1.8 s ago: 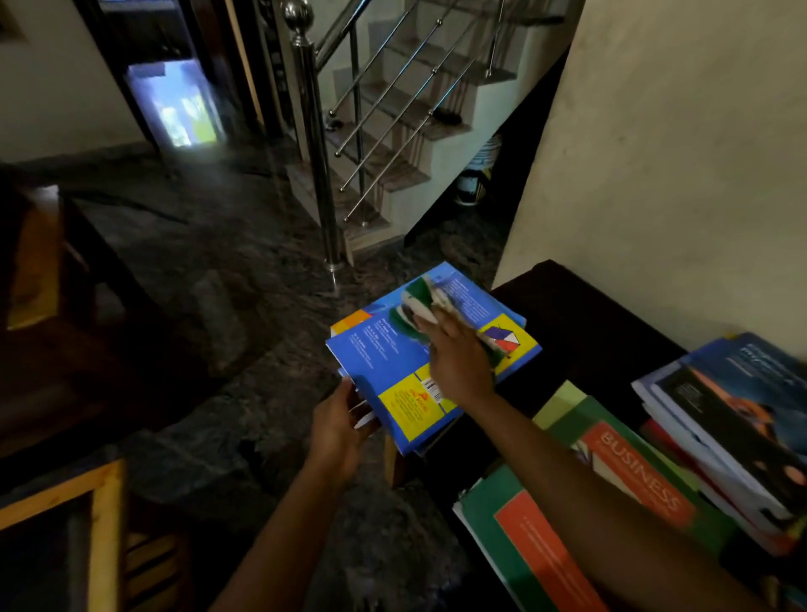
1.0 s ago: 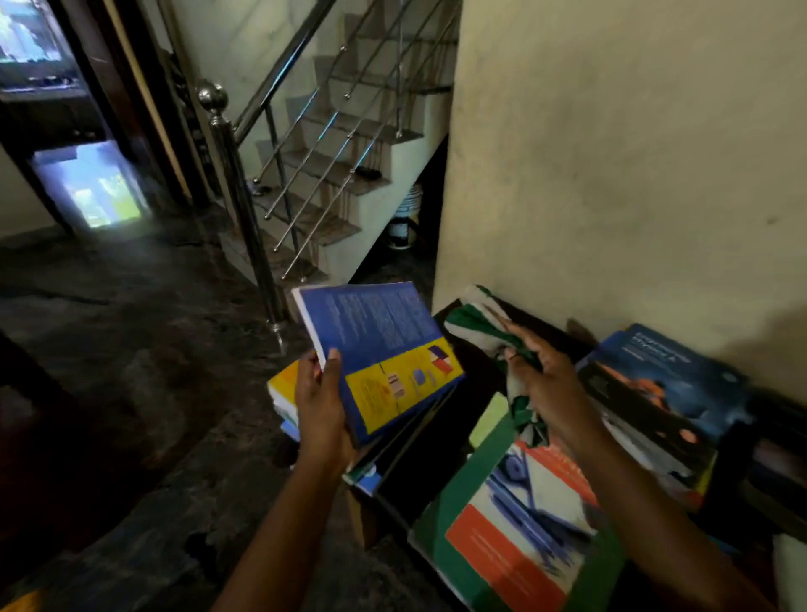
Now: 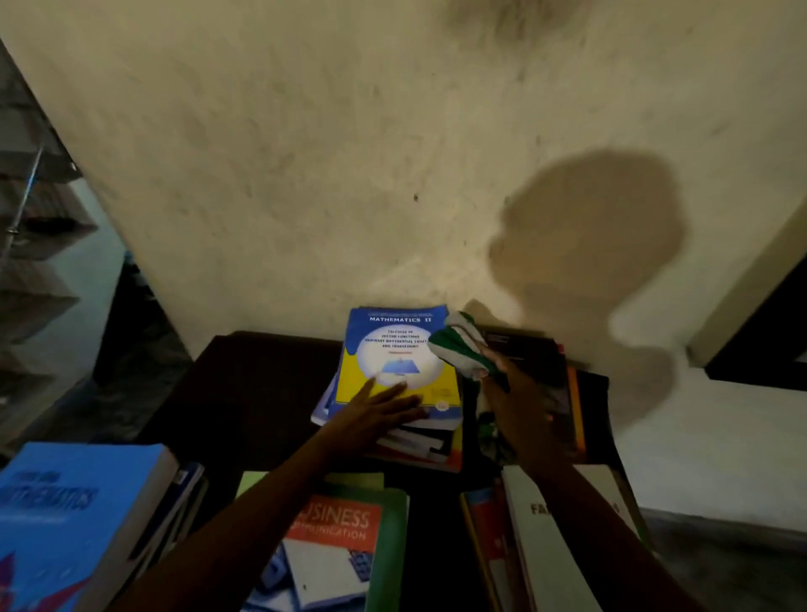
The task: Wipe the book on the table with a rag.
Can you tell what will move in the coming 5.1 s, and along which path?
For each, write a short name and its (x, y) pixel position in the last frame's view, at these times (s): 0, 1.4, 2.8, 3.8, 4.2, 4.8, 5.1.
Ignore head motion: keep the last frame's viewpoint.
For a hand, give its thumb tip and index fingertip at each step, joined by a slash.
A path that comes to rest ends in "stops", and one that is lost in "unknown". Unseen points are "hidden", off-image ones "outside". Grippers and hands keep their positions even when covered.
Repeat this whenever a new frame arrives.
green and white rag: (464, 351) outside (81, 426) outside outside (60, 515) (55, 523)
thick blue and orange Mathematics book: (69, 524) (69, 524) outside outside outside outside outside
left hand: (393, 435)/(426, 395) outside outside/(16, 590) outside outside outside outside
right hand: (480, 368)/(476, 341) outside (103, 449)/(94, 406) outside outside (99, 527)/(66, 499) (100, 530)/(53, 508)

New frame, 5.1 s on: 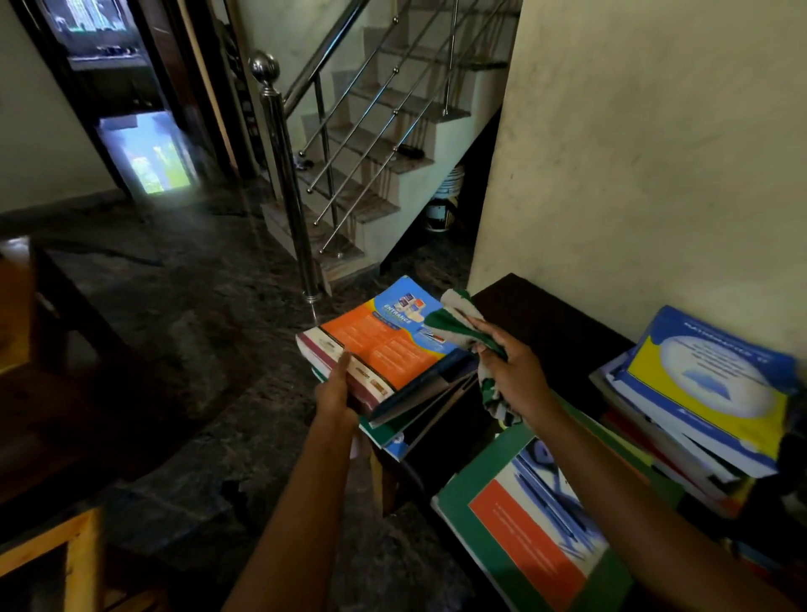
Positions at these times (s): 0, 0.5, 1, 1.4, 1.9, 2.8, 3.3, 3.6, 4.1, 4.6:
green and white rag: (463, 328) (619, 308) outside outside (607, 339) (366, 342) (430, 339) (463, 316) (463, 328) (409, 309)
thick blue and orange Mathematics book: (381, 341) (505, 297) (754, 334) (712, 368) stops
white and purple Discrete Mathematical Structure book: hidden (377, 354) (377, 354) (377, 354) (377, 354) (377, 354) (414, 369) (409, 321) (394, 358) (384, 358)
left hand: (358, 353)/(354, 363) (500, 286)/(475, 272) (749, 375)/(775, 335) (644, 435)/(721, 404) (468, 366)/(460, 333) (327, 374)/(341, 370) (352, 346)/(338, 347) (364, 274)/(359, 269) (384, 431)/(405, 401) (369, 403)/(349, 373)
right hand: (479, 348)/(467, 319) (634, 332)/(633, 297) outside outside (617, 358)/(614, 330) (362, 375)/(356, 348) (440, 357)/(439, 325) (473, 332)/(476, 301) (471, 345)/(470, 317) (408, 334)/(405, 306)

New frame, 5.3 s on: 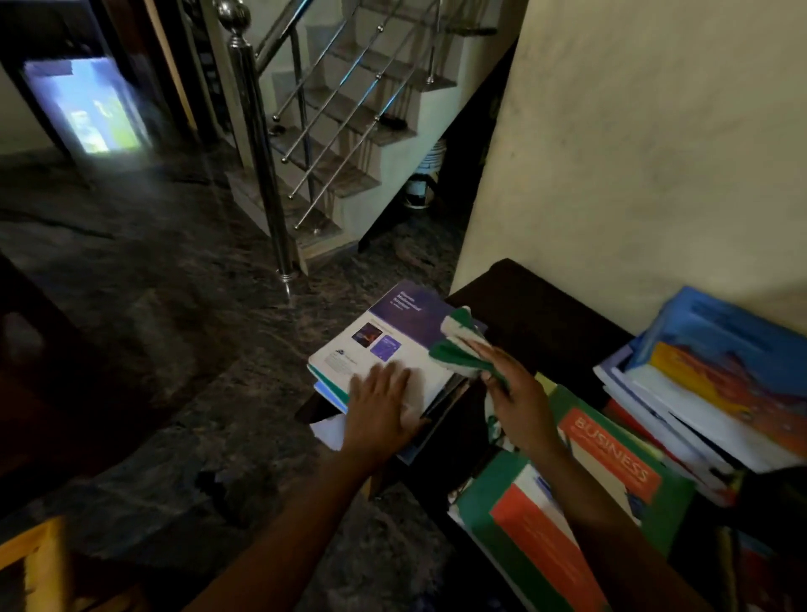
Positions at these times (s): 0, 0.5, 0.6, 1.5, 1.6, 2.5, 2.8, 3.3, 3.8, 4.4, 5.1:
green and white rag: (463, 347) (519, 361) (556, 353) outside outside (430, 311) (410, 310) (372, 346) (505, 267) (433, 304) (329, 395)
white and purple Discrete Mathematical Structure book: (388, 350) (400, 354) (459, 329) (758, 363) (763, 367) (704, 351) stops
green Chemistry lab manual: (366, 375) (366, 375) (366, 375) (366, 375) (366, 375) (366, 375) (397, 333) (390, 354) (451, 238) (400, 364) (396, 361)
left hand: (426, 412)/(405, 359) (412, 393)/(418, 353) (430, 354)/(428, 328) (666, 335)/(658, 345) (670, 331)/(656, 339) (323, 374)/(316, 376) (297, 366)/(330, 362) (324, 363)/(326, 357) (413, 268)/(424, 240) (380, 408)/(375, 369) (295, 358)/(332, 367)
right hand: (487, 376)/(475, 344) (543, 390)/(535, 357) (573, 381)/(566, 349) outside outside (449, 321)/(435, 301) (402, 341)/(401, 312) (396, 366)/(380, 340) (516, 289)/(514, 260) (450, 321)/(442, 298) (357, 422)/(334, 403)

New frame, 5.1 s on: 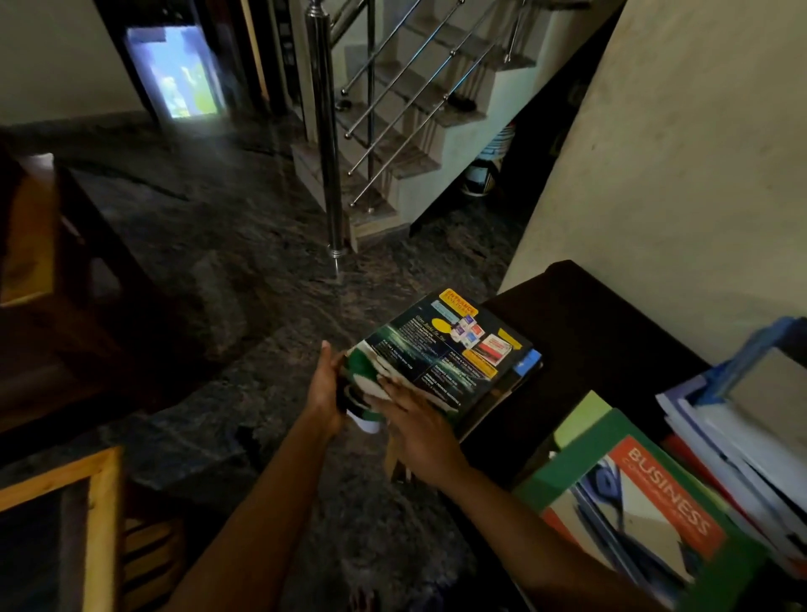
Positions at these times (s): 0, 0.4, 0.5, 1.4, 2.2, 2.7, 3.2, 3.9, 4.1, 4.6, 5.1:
green and white rag: (367, 381) (500, 333) (558, 332) outside (771, 388) (488, 310) (408, 354) (571, 313) (546, 341) (491, 316) (464, 351)
green Chemistry lab manual: (439, 357) (443, 369) (460, 350) (805, 382) outside stops
blue and black Engineering Chemistry book: (526, 362) (526, 362) (526, 362) (526, 362) (526, 362) (437, 370) (450, 370) (464, 316) (461, 358) (453, 371) (455, 371)
left hand: (338, 339)/(372, 353) (398, 334)/(401, 335) (418, 310)/(424, 309) outside (574, 359)/(571, 335) (384, 373)/(364, 373) (356, 373)/(362, 377) (482, 331)/(504, 308) (436, 428)/(478, 410) (376, 343)/(372, 353) (393, 357)/(391, 351)
right hand: (392, 414)/(371, 390) (525, 367)/(515, 331) (572, 367)/(568, 329) outside (765, 417)/(764, 379) (502, 324)/(497, 299) (412, 394)/(396, 362) (583, 351)/(581, 315) (560, 373)/(553, 339) (480, 341)/(484, 312) (483, 381)/(472, 342)

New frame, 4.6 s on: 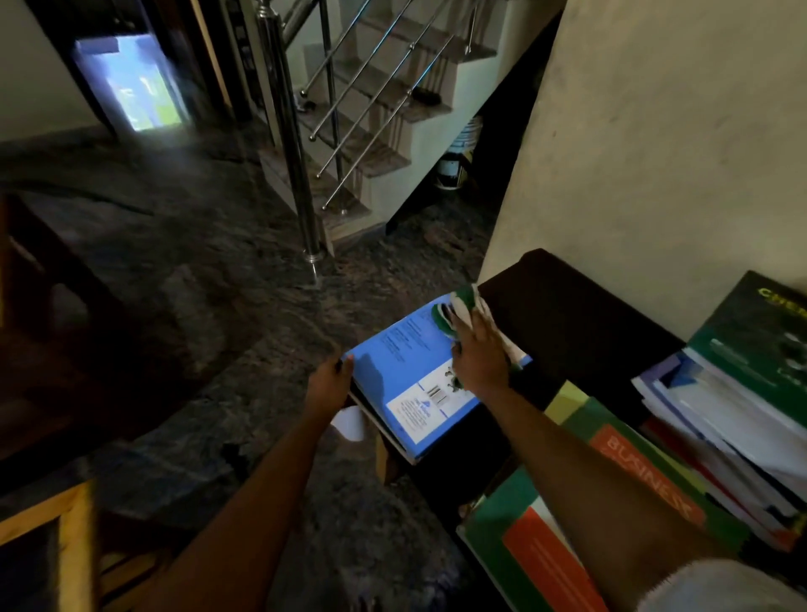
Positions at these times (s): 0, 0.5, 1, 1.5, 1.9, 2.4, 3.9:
green and white rag: (463, 313) (435, 353) (656, 331) outside outside (526, 324) (554, 327)
blue and black Engineering Chemistry book: (429, 372) (430, 373) (525, 311) (734, 328) (741, 347) outside outside
black and green System Software book: (416, 372) (416, 372) (416, 372) (416, 372) (416, 372) (416, 372) (457, 356)
left hand: (346, 352)/(344, 362) (365, 364)/(362, 358) (496, 267)/(497, 251) outside (805, 430)/outside (362, 378)/(349, 379) (433, 405)/(450, 388)
right hand: (453, 340)/(455, 310) (456, 382)/(442, 343) (681, 364)/(683, 319) outside outside (536, 346)/(530, 316) (564, 353)/(559, 319)

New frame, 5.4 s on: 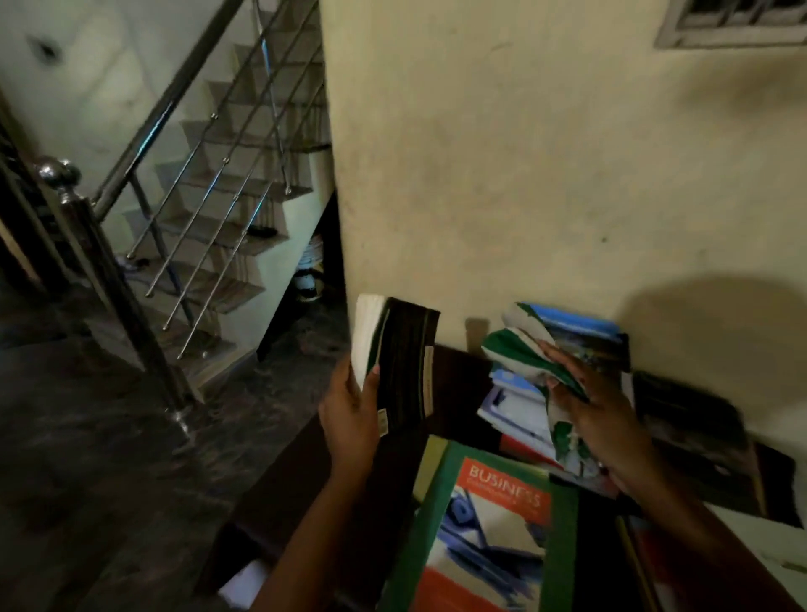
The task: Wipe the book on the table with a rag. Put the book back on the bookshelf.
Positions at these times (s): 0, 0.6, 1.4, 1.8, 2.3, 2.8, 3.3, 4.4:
green and white rag: (530, 356) (694, 393) (708, 428) outside hidden hidden hidden hidden
black and green System Software book: (397, 363) (567, 347) (558, 344) stops
white Family Law book: (763, 549) (763, 549) (763, 549) (763, 549) (763, 549) (763, 549) (763, 549) outside
left hand: (378, 362)/(363, 346) (568, 400)/(591, 378) (609, 444)/(610, 433) outside unknown
right hand: (553, 374)/(551, 334) (709, 416)/(705, 380) (738, 464)/(721, 428) outside unknown

